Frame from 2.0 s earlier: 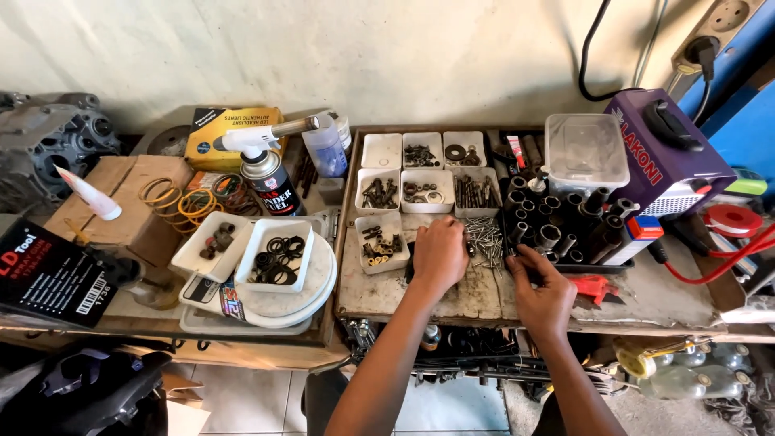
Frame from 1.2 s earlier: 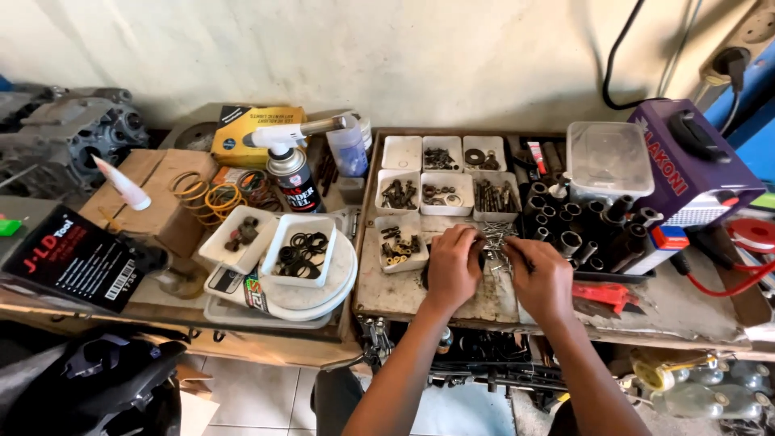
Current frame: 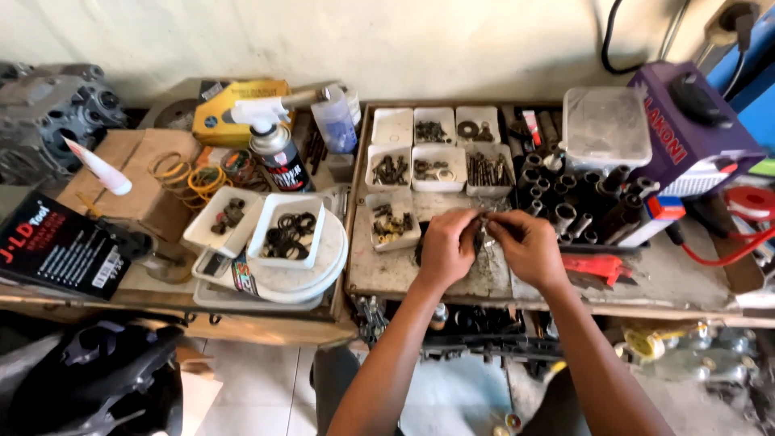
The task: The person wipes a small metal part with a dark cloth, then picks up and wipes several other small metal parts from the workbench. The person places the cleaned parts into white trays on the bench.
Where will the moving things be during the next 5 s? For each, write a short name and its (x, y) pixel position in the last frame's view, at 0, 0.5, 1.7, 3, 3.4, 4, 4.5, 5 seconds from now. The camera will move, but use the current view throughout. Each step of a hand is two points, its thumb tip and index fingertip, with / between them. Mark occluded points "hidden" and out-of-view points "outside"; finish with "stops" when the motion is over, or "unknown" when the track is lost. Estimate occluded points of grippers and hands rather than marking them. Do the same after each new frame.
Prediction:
thin metal ring clip: (483, 220) (476, 222) (393, 147) hidden (393, 143) stops
left hand: (480, 222)/(488, 217) (476, 221)/(477, 218) (481, 236)/(476, 236) (478, 241)/(473, 238) (487, 252)/(485, 241) (498, 265)/(492, 257) (493, 264)/(491, 260) (502, 259)/(504, 244)
right hand: (491, 231)/(489, 223) (485, 229)/(484, 221) (399, 147)/(397, 139) (468, 164)/(475, 161) (515, 270)/(517, 257) (515, 263)/(518, 261) (508, 267)/(507, 261) (509, 262)/(509, 257)

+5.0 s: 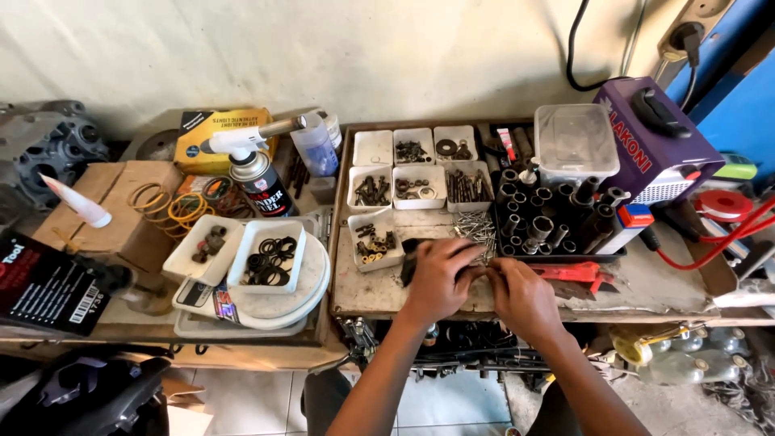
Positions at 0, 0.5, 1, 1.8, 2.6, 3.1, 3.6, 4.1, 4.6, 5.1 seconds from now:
small metal clip: hidden (492, 261) (481, 262) (479, 263) (475, 255) (475, 253) (484, 245) (401, 152) (382, 154) hidden
left hand: (483, 268)/(484, 254) (470, 257)/(468, 265) (473, 252)/(466, 263) (472, 254)/(468, 260) (465, 262)/(467, 261) (464, 267)/(466, 264) (467, 263)/(468, 254) stops
right hand: (491, 271)/(490, 266) (495, 267)/(493, 264) (485, 269)/(483, 265) (484, 271)/(483, 265) (483, 262)/(482, 257) (488, 262)/(481, 256) (495, 251)/(493, 246) (408, 154)/(408, 153) (387, 156)/(387, 153) (421, 176)/(428, 172)

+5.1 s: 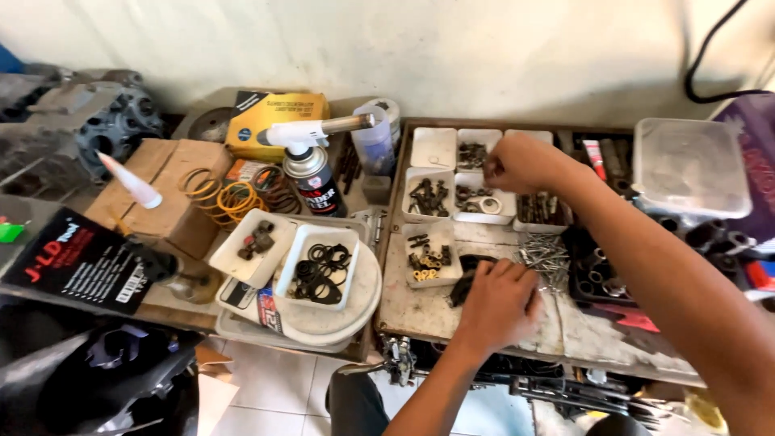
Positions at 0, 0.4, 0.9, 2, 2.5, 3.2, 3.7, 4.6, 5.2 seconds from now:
dark cloth: (467, 276) (463, 276) (460, 279) (461, 293) (470, 286) (470, 285) (470, 283) (505, 286) (517, 291)
small silver metal pin: hidden hidden hidden (536, 263) (529, 266) (530, 279) (523, 273) (511, 262) (519, 264)
left hand: (539, 291)/(531, 289) (526, 289)/(523, 275) (520, 287)/(518, 271) (532, 275)/(533, 258) (530, 276)/(527, 246) (536, 289)/(535, 245) (533, 300)/(535, 275) (518, 269)/(506, 258) (507, 271)/(511, 257)
right hand: (489, 186)/(496, 182) (548, 258)/(553, 254) (545, 264)/(543, 263) (552, 281)/(556, 274) (544, 275)/(543, 273) (549, 286)/(532, 258) (539, 297)/(521, 278) (517, 277)/(510, 269) (529, 275)/(523, 269)

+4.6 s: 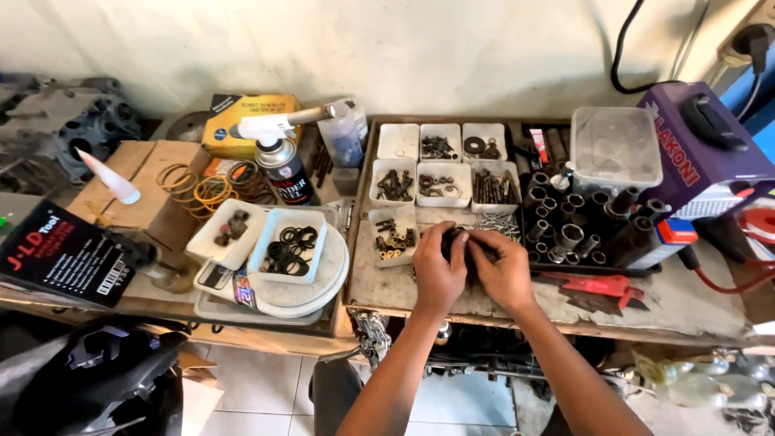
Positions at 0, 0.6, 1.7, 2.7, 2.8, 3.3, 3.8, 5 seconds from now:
dark cloth: (458, 252) (468, 255) (480, 259) (480, 257) (479, 258) (483, 261) stops
small silver metal pin: (461, 230) (469, 231) (482, 232) (479, 234) (478, 234) (476, 233) (477, 233) (483, 238)
left hand: (467, 234)/(456, 226) (459, 238)/(462, 226) (470, 255)/(483, 234) (468, 248)/(475, 232) (470, 245)/(475, 233) (475, 237)/(476, 242) (475, 236)/(474, 244) (478, 242)/(483, 239)
right hand: (470, 245)/(462, 237) (478, 240)/(473, 235) (490, 240)/(486, 229) (491, 242)/(486, 233) (490, 243)/(486, 234) (493, 239)/(488, 237) (487, 246)/(487, 242) (493, 246)/(490, 240)

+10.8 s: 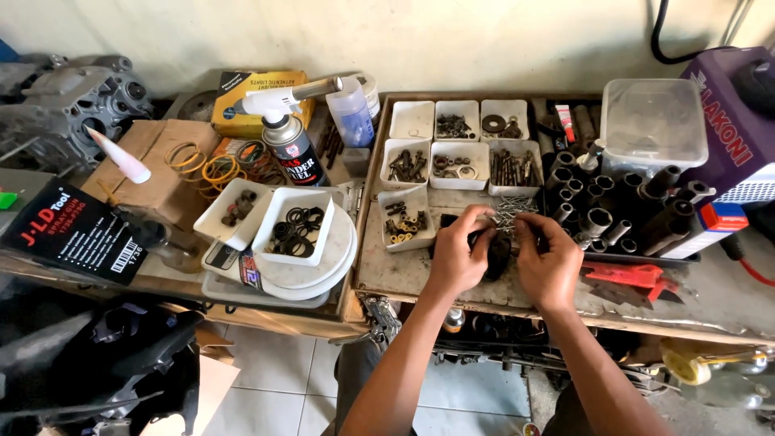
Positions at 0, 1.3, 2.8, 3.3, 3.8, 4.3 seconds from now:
left hand: (494, 232)/(497, 215) (490, 225)/(499, 212) (487, 224)/(494, 212) (495, 224)/(497, 227) (482, 213)/(486, 228) (488, 214)/(489, 232)
right hand: (519, 224)/(518, 217) (508, 232)/(515, 218) (505, 234)/(510, 220) (509, 233)/(501, 228) (512, 227)/(508, 219) (508, 232)/(504, 230)

